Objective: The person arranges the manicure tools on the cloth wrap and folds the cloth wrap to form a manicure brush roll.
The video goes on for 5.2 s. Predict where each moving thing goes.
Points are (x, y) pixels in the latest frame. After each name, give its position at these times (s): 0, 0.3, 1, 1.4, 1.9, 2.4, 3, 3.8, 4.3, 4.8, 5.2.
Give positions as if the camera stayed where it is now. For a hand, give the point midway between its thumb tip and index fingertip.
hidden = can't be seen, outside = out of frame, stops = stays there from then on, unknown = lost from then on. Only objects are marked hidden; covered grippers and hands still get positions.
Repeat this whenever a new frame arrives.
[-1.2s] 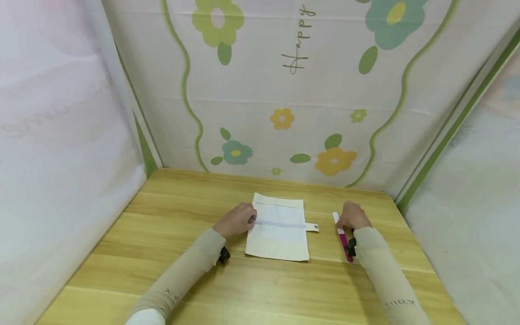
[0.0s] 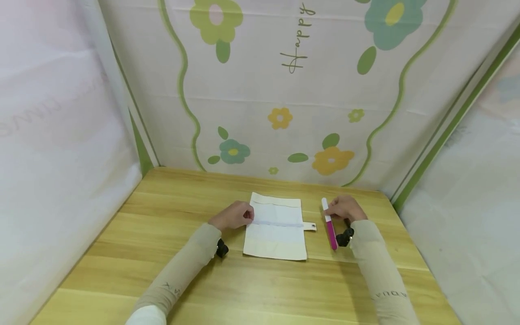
pink and white nail file: (329, 224) (309, 211) (262, 194) (258, 191) (257, 202) (257, 214) (256, 219) (255, 222) (254, 225) (254, 231) (254, 231)
right hand: (328, 215) (309, 202) (262, 184) (258, 182) (259, 193) (259, 205) (259, 215) (258, 205) (255, 207) (290, 210) (334, 215)

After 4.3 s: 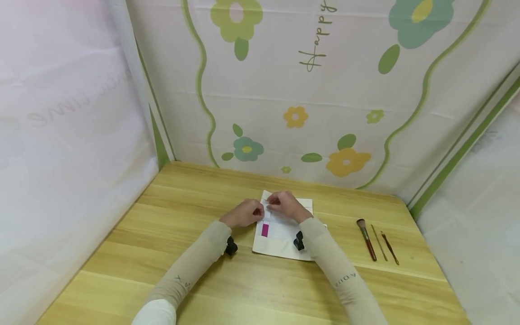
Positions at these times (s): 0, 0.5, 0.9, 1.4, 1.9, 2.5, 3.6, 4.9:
fluffy brush with red-brown handle: (366, 239) (366, 239) (366, 239) (366, 239) (365, 238) (359, 233) (291, 200) (279, 218)
left hand: (262, 219) (264, 220) (270, 221) (273, 223) (273, 223) (273, 223) stops
right hand: (267, 206) (301, 210) (347, 218) (368, 229) (365, 232) (361, 227) (291, 196) (279, 212)

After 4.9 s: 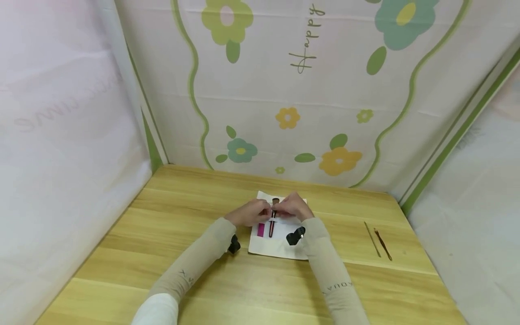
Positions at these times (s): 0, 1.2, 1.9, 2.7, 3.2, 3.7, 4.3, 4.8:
fluffy brush with red-brown handle: (273, 218) (272, 221) (273, 225) (272, 231) stops
thin metal cuticle pusher: (372, 239) (372, 239) (372, 239) (372, 239) (369, 237) (368, 238) (360, 233) (319, 212)
left hand: (269, 219) (268, 221) (269, 221) (276, 221) stops
right hand: (274, 212) (271, 208) (277, 210) (360, 218) (370, 233) (372, 234) (361, 222) (320, 204)

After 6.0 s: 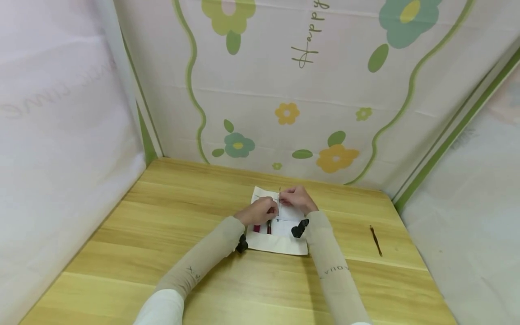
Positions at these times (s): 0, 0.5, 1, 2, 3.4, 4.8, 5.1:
thin metal cuticle pusher: (279, 204) (277, 214) (279, 217) (279, 218) (281, 228) stops
right hand: (280, 198) (278, 205) (281, 210) (282, 206) (294, 209) (379, 236) (377, 233)

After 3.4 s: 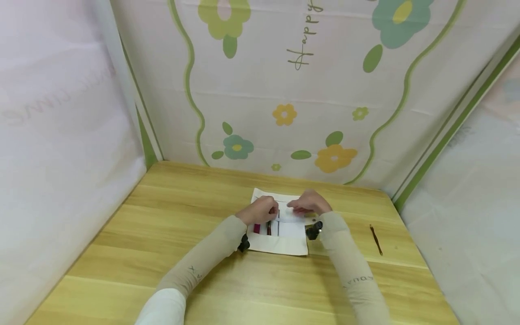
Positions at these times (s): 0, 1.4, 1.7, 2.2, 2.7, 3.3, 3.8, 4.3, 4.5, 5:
slim dark red cuticle tool: (376, 239) (377, 241) (375, 239) (351, 224) (313, 210) (289, 204) (287, 204) (287, 212) (287, 215) (287, 222)
right hand: (293, 209) (378, 235) (376, 232) (352, 217) (313, 205) (290, 195) (289, 196) (289, 205) (289, 208) (288, 213)

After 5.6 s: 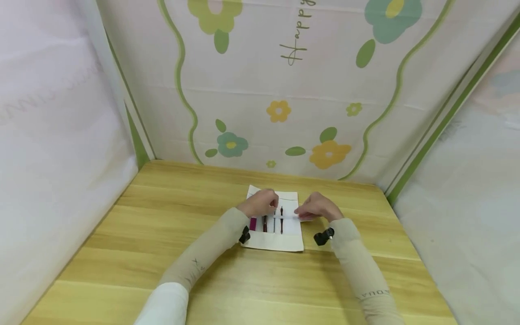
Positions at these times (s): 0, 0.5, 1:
left hand: (275, 211) (248, 188) (250, 188)
right hand: (299, 216) (311, 241) (303, 251)

